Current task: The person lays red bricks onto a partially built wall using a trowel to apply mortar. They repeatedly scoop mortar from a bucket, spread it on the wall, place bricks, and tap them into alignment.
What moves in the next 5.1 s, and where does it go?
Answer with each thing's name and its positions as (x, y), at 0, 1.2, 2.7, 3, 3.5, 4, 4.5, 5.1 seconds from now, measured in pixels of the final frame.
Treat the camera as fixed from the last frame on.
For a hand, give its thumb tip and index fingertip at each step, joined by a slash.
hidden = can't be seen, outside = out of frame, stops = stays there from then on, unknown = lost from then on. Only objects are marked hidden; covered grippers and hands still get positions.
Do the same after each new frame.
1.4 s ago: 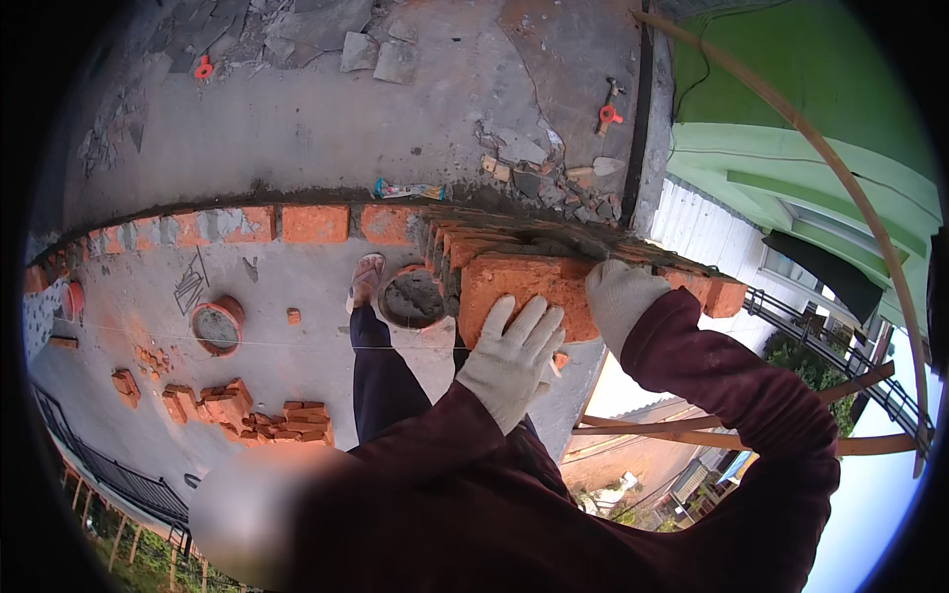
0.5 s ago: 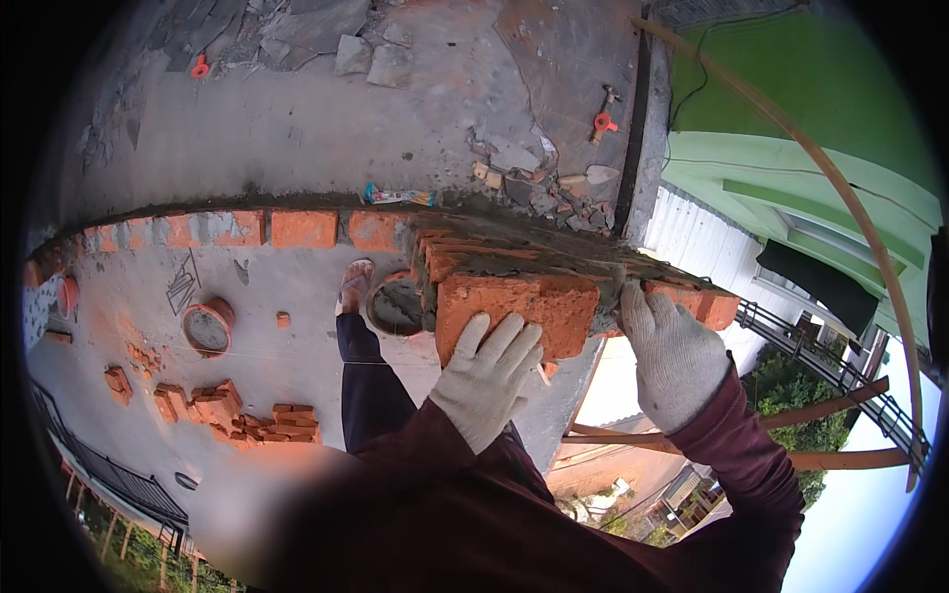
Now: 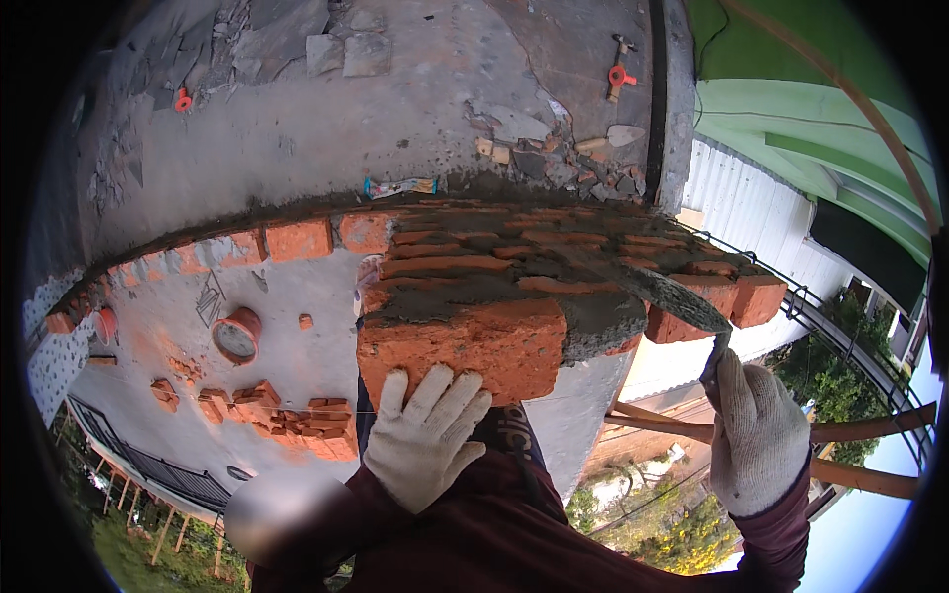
steel trowel with wooden handle: (690, 307) (505, 372) (477, 310) (519, 404) (678, 292) (638, 120) (559, 211) (551, 248)
left hand: (477, 454)/(481, 403) (438, 459)/(425, 441) (501, 427)/(485, 415) (445, 433)/(426, 423) (483, 393)/(414, 375) (486, 381)/(405, 366) (502, 385)/(409, 371) (522, 382)/(412, 369)
right hand: (727, 419)/(725, 350) (547, 404)/(550, 391) (507, 327)/(504, 318) (568, 434)/(565, 420) (739, 377)/(718, 338) (677, 186)/(658, 165) (626, 248)/(613, 225) (563, 226)/(586, 260)

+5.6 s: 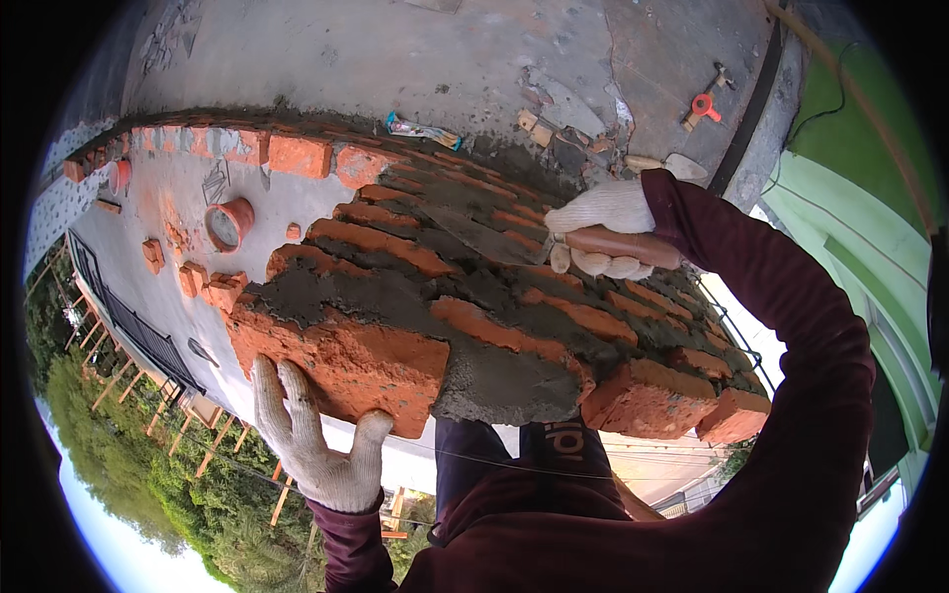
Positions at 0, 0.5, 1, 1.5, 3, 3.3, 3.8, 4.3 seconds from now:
steel trowel with wooden handle: (519, 248) (539, 266) (693, 233) (282, 345) (443, 267) (430, 229) (418, 253) (437, 258)
left hand: (394, 418)/(285, 363) (373, 423)/(276, 369) (369, 410)/(277, 369) (405, 495)/(373, 455) (436, 420)/(426, 403) (427, 423)/(418, 407) stops
right hand: (550, 223)/(565, 269) (562, 243)/(581, 279) (745, 334)/(733, 289) (463, 457)/(401, 453) (473, 293)/(473, 278) (445, 248)/(449, 236) (428, 281)/(430, 271) (459, 290)/(456, 271)

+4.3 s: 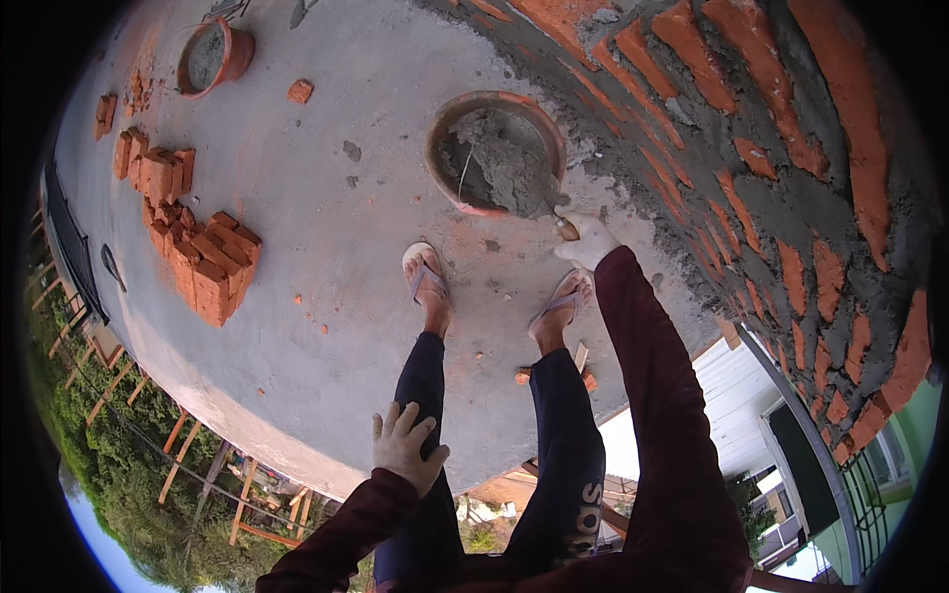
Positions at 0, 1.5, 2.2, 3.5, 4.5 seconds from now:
steel trowel with wooden handle: (537, 193) (845, 491) (857, 446) (885, 440) (813, 413)
left hand: (443, 451)/(431, 423) (422, 454)/(393, 409) (386, 396)/(371, 361) (390, 404)/(374, 366) (420, 503)/(388, 442)
right hand: (558, 248)/(554, 222) (795, 542)/(795, 528) (835, 475)/(815, 477) (857, 486)/(836, 462) (790, 441)/(801, 428)

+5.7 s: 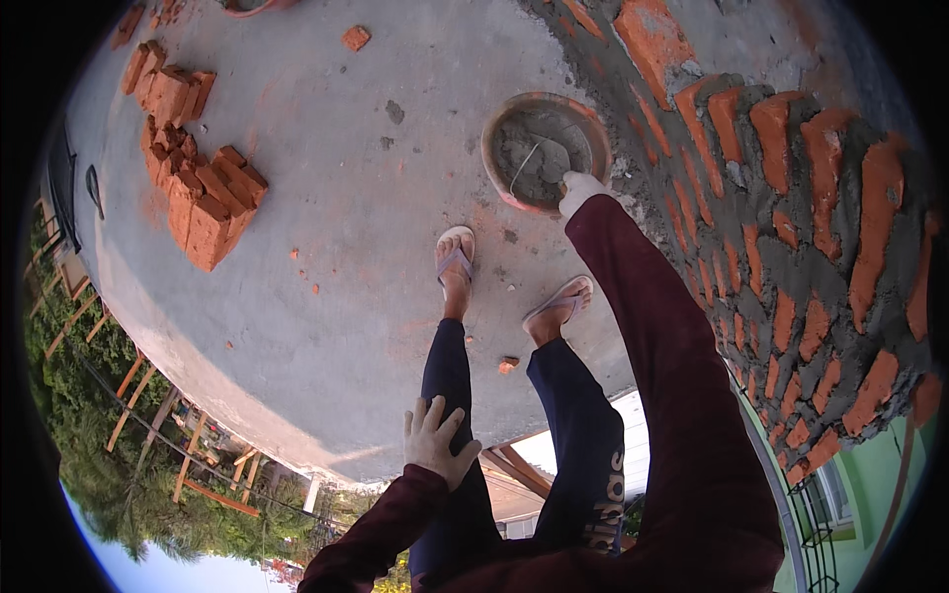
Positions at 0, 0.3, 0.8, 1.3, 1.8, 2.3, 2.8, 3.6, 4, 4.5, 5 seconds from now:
steel trowel with wooden handle: (550, 166) (549, 173) (597, 235) (816, 528) (867, 445) (855, 467) (796, 417) (766, 434) (737, 402) (672, 272) (484, 320)
left hand: (476, 446)/(460, 413) (473, 447)/(460, 413) (466, 432)/(455, 397) (489, 432)/(474, 384) (491, 445)/(462, 391) (492, 396)/(474, 352) (489, 470)/(458, 403) (481, 494)/(451, 430) (438, 483)/(414, 439) (281, 348)/(251, 321) (226, 237)/(249, 222)
right hand: (567, 195)/(566, 186) (560, 219)/(562, 209) (616, 295)/(609, 277) (779, 573)/(787, 558) (819, 485)/(836, 476) (815, 506)/(826, 498) (771, 440)/(783, 433) (751, 450)/(764, 441) (704, 446)/(716, 434) (658, 324)/(678, 300) (479, 420)/(499, 398)

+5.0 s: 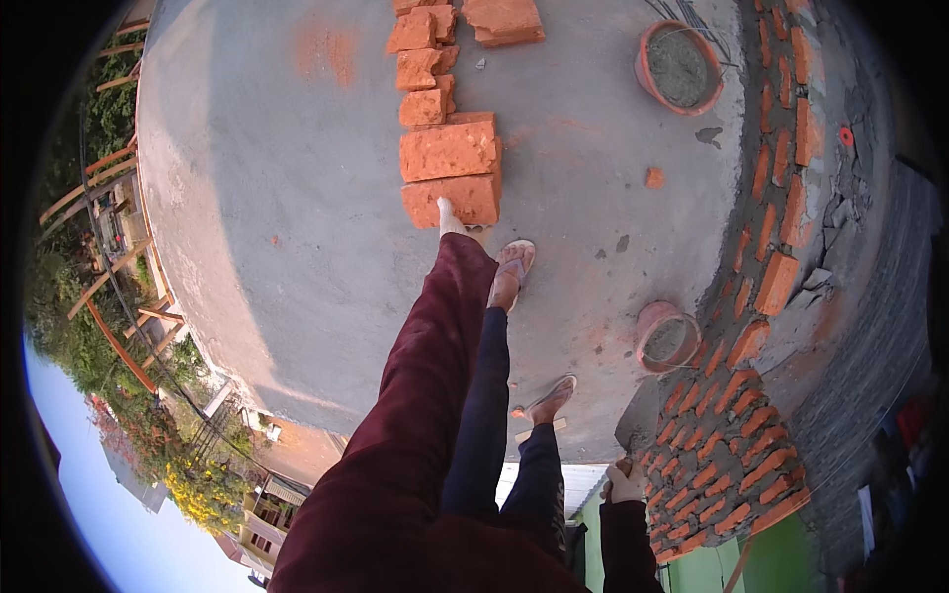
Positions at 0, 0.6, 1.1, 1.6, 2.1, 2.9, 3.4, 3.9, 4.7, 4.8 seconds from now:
steel trowel with wooden handle: (635, 427) (639, 407) (650, 379) (702, 574) (693, 526) (548, 509) (565, 519) (594, 522) (726, 578) (732, 571)
red clay brick: (449, 200) (449, 202) (494, 339) outside (715, 486) (739, 536) (730, 519) stops
left hand: (433, 196)/(452, 196) (442, 203)/(452, 203) (463, 350)/(483, 304) outside/(628, 584) (728, 539)/(751, 477) (731, 545)/(745, 547) (726, 526)/(737, 529) (721, 524)/(735, 529) (741, 521)/(756, 508) (739, 523)/(754, 508)
right hand: (611, 469)/(620, 462) (616, 458)/(624, 450) (592, 431)/(602, 419) (650, 592)/(656, 568) (652, 550)/(652, 529) (543, 505)/(536, 503) (555, 519)/(546, 517) (582, 527)/(572, 525) (705, 578)/(707, 579) (713, 569)/(714, 569)

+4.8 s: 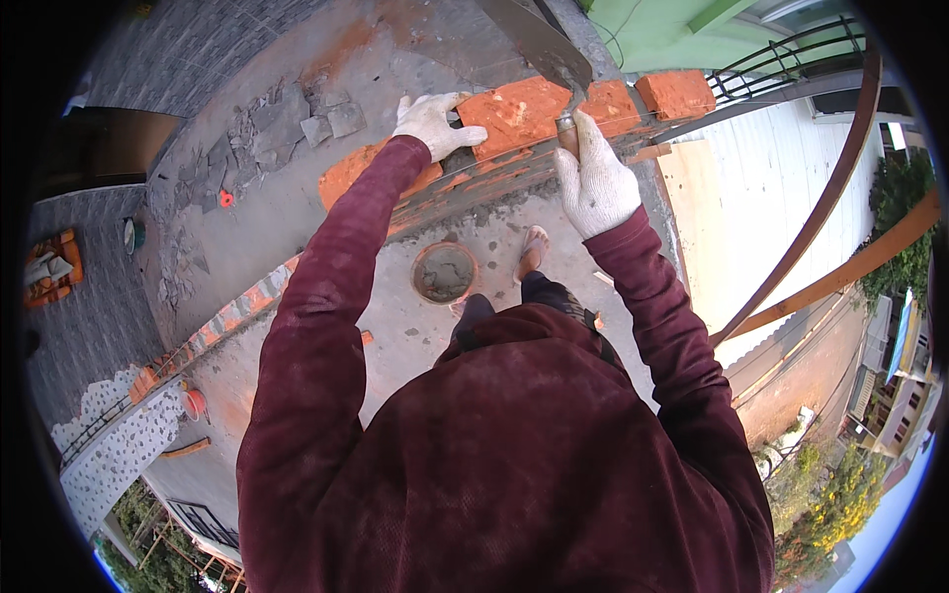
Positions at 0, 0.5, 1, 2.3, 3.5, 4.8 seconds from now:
steel trowel with wooden handle: (560, 62) (521, 79) (520, 87) (525, 64) (508, 103) (502, 114)
left hand: (487, 135)/(469, 98) (490, 133)/(472, 101) (492, 134)/(470, 100) (488, 137)/(468, 105) (487, 141)/(466, 105) (473, 150)/(440, 118)
right hand: (561, 158)/(579, 124) (533, 155)/(548, 132) (540, 148)/(553, 126) (540, 145)/(551, 124) (524, 165)/(538, 142) (517, 178)/(525, 156)

